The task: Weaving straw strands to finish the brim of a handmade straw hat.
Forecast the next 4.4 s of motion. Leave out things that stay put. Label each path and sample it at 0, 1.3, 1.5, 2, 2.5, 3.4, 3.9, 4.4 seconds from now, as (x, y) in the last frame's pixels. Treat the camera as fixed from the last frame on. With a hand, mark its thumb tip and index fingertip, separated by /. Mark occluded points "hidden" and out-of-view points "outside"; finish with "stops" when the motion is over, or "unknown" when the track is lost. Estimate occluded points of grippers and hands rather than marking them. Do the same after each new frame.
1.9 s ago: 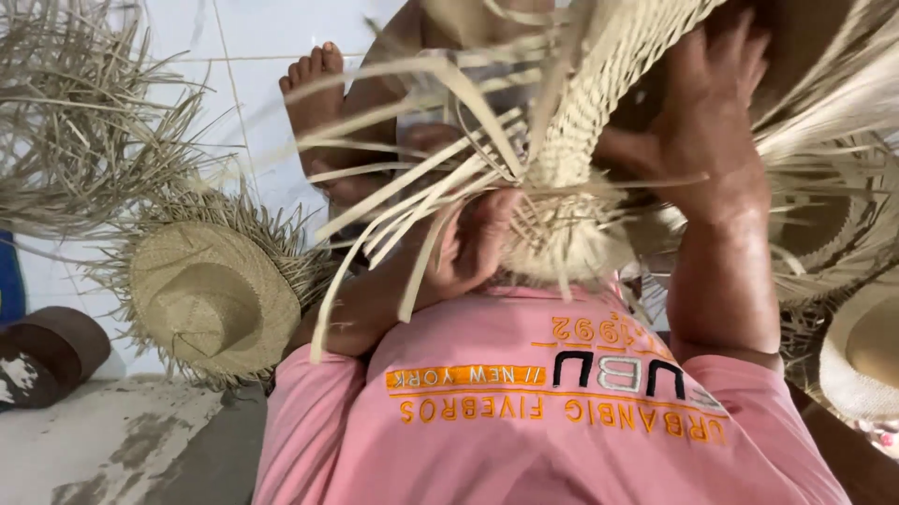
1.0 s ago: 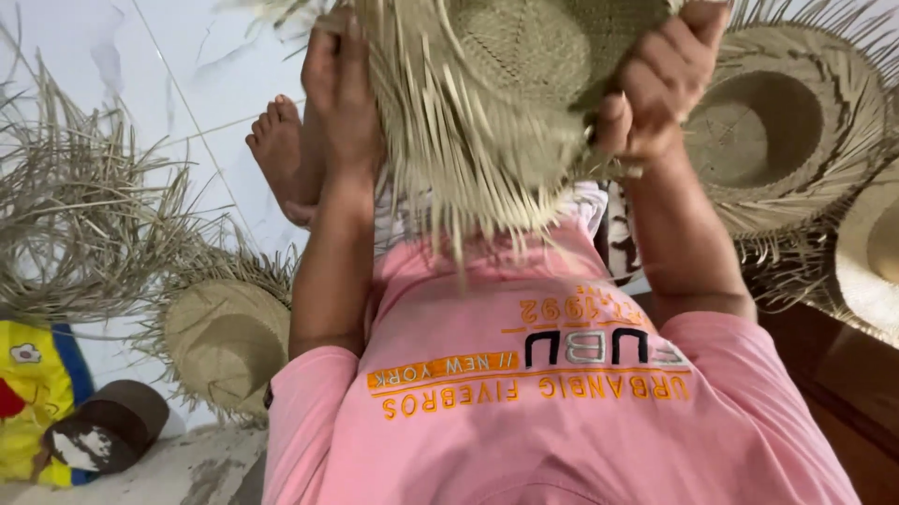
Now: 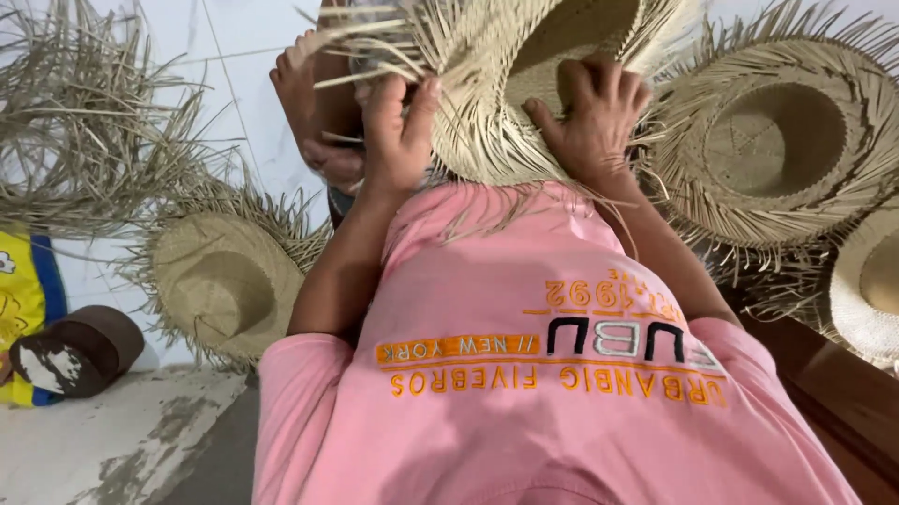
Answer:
left hand: (437, 92)/(434, 96) (438, 82)/(430, 76) (427, 73)/(422, 84) (421, 75)/(390, 75) (423, 72)/(408, 69) (417, 75)/(415, 69) (426, 85)/(426, 87) (422, 78)/(426, 76)
right hand: (521, 102)/(562, 67) (460, 122)/(446, 107) (416, 178)/(398, 166) (454, 97)/(457, 81) (447, 119)/(452, 112) (455, 92)/(460, 86) (459, 77)/(461, 70) (495, 35)/(488, 20)

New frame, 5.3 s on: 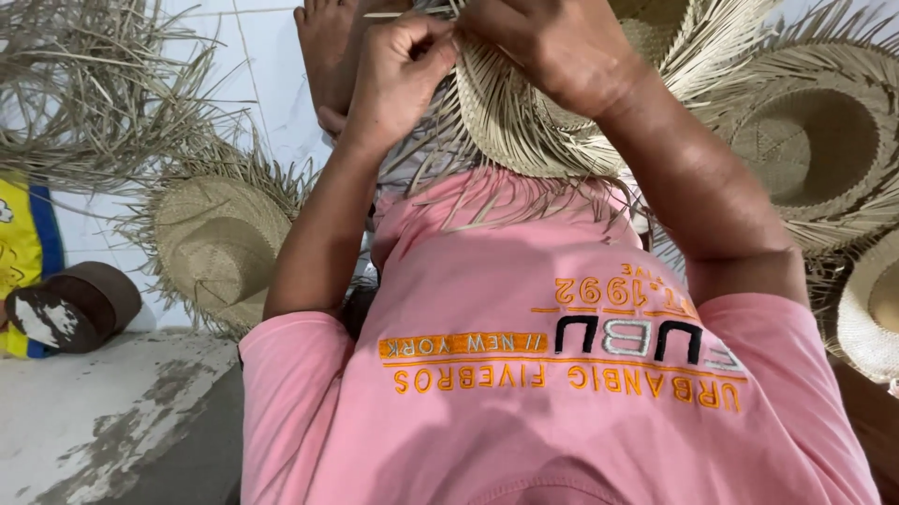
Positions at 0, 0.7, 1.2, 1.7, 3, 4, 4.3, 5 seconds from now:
unfinished woven straw hat: (607, 42) (609, 37) (612, 38) (608, 37) (602, 21) (612, 32) stops
left hand: (460, 47)/(465, 44) (457, 44)/(461, 30) (460, 45)/(466, 54) (464, 35)/(461, 24) (479, 33)/(466, 17) (454, 28)/(434, 22) (456, 29)/(442, 28) (453, 37)/(440, 44)
right hand: (490, 36)/(474, 22) (481, 46)/(472, 34) (486, 27)/(475, 14) (489, 18)/(495, 7) (493, 25)/(489, 6) (438, 104)/(433, 83) (464, 62)/(474, 58) (462, 63)/(468, 10)

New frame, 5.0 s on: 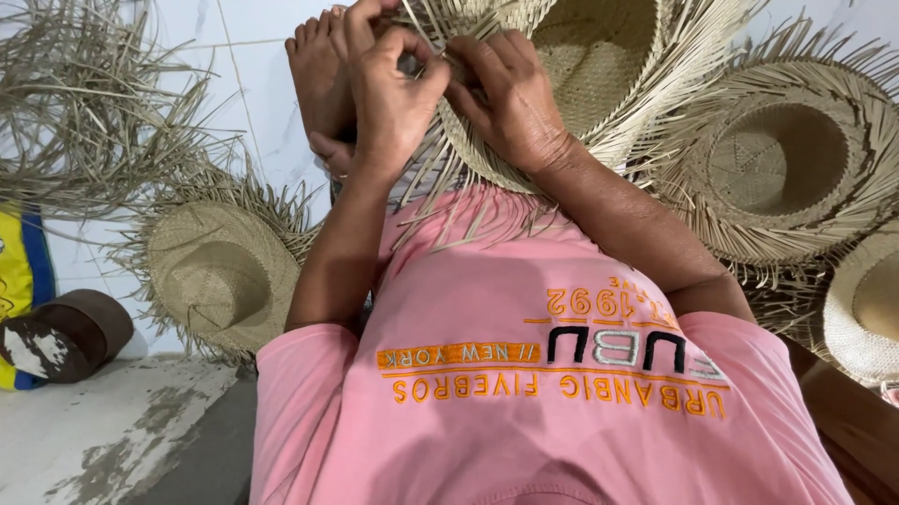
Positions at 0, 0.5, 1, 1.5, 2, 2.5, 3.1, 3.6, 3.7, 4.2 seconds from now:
left hand: (441, 64)/(428, 71) (310, 120)/(304, 124) (434, 53)/(422, 61) (426, 66)/(418, 75) (305, 109)/(300, 104) (448, 53)/(421, 45) (425, 64)/(436, 67) (430, 63)/(446, 59) (434, 65)/(445, 64) (431, 62)/(436, 65)
right hand: (449, 89)/(454, 41) (451, 82)/(455, 40) (449, 84)/(453, 39) (448, 84)/(452, 39) (451, 83)/(454, 44) (459, 72)/(458, 40) (451, 75)/(465, 77) (468, 51)/(470, 42) (468, 52)/(470, 43) (483, 34)/(481, 25)

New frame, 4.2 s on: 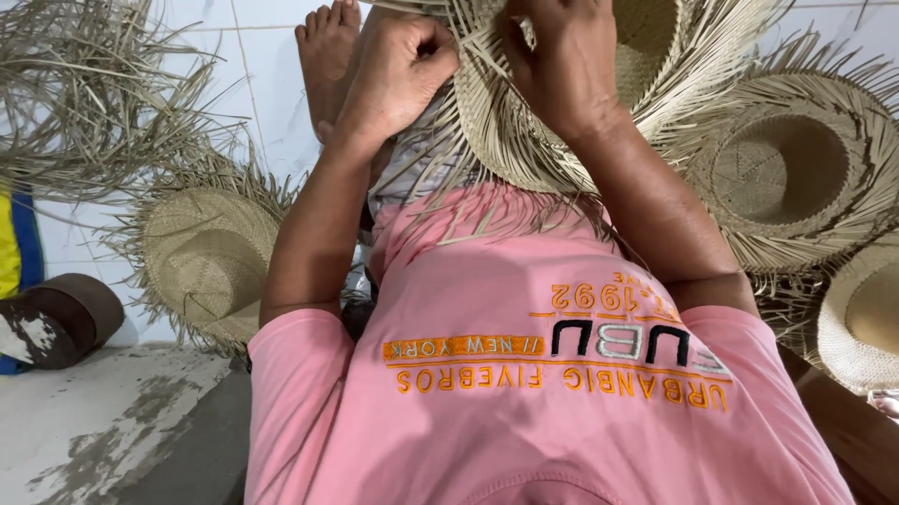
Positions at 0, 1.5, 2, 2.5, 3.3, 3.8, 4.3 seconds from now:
left hand: (451, 56)/(456, 60) (451, 49)/(463, 49) (463, 40)/(469, 49) (466, 49)/(471, 46) (479, 37)/(464, 58) (472, 49)/(455, 13) (473, 44)/(478, 23)

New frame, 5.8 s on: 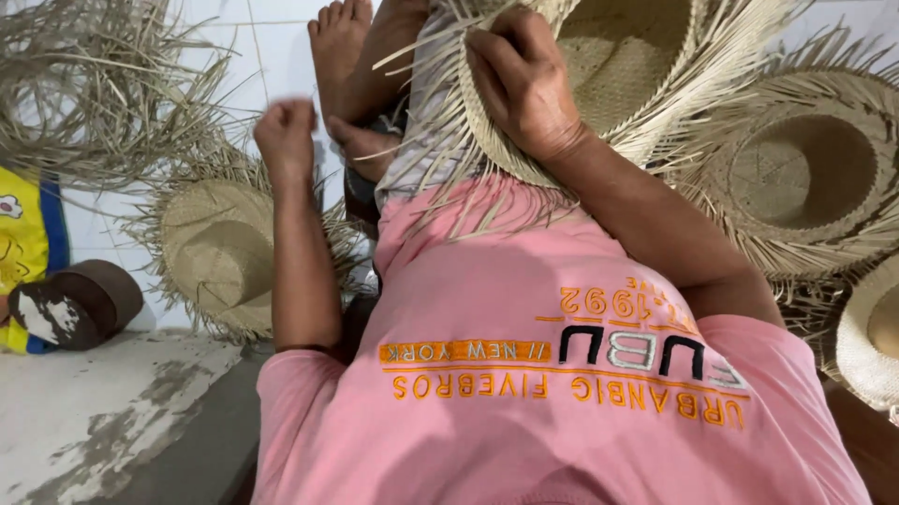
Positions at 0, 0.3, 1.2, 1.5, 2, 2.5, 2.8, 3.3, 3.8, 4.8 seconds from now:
unfinished woven straw hat: (611, 49) (609, 49) (618, 54) (611, 54) (608, 54) (620, 38) (626, 32) (629, 33) (623, 41) (619, 56)
left hand: (311, 111)/(316, 113) (446, 38)/(437, 29) (334, 96)/(332, 96) (446, 30)/(440, 29) (463, 30)/(461, 40) (477, 11)/(465, 35) (474, 11)/(468, 29) (479, 13)/(478, 11) (456, 43)/(463, 37) (456, 53)/(463, 60)
right hand: (469, 53)/(468, 39) (474, 53)/(478, 24) (476, 44)/(474, 22) (473, 51)/(475, 25) (494, 23)/(491, 33) (485, 67)/(485, 62) (484, 65)/(488, 59) (484, 64)/(487, 58) (487, 62)/(490, 63) (490, 69)/(494, 64)

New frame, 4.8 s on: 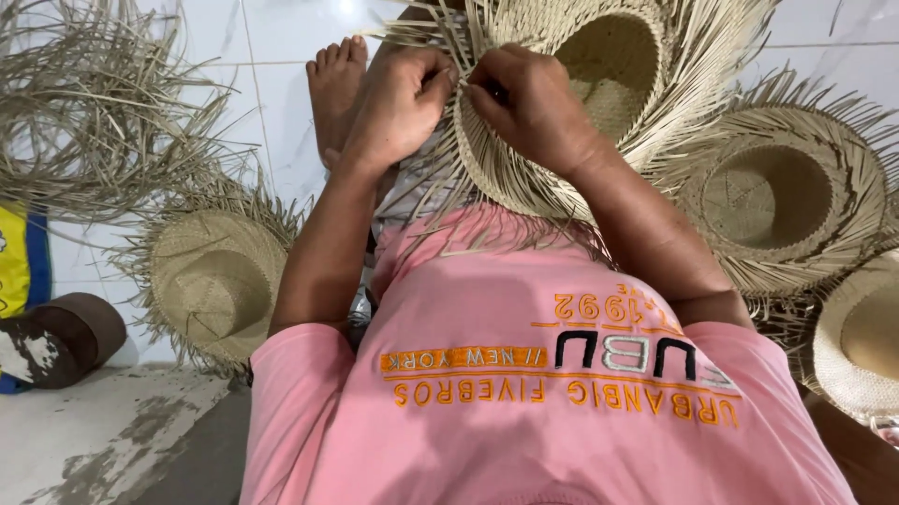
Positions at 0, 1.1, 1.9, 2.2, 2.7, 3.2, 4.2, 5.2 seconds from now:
left hand: (448, 80)/(455, 86) (452, 76)/(456, 77) (456, 73)/(463, 68) (462, 70)/(464, 67) (456, 80)/(458, 79) (460, 77)/(464, 68) (463, 68)/(461, 60) (473, 60)/(465, 74)
right hand: (481, 94)/(484, 90) (470, 79)/(466, 62) (483, 85)/(478, 69) (485, 72)/(486, 59) (471, 59)/(464, 43) (480, 63)/(481, 56) unknown

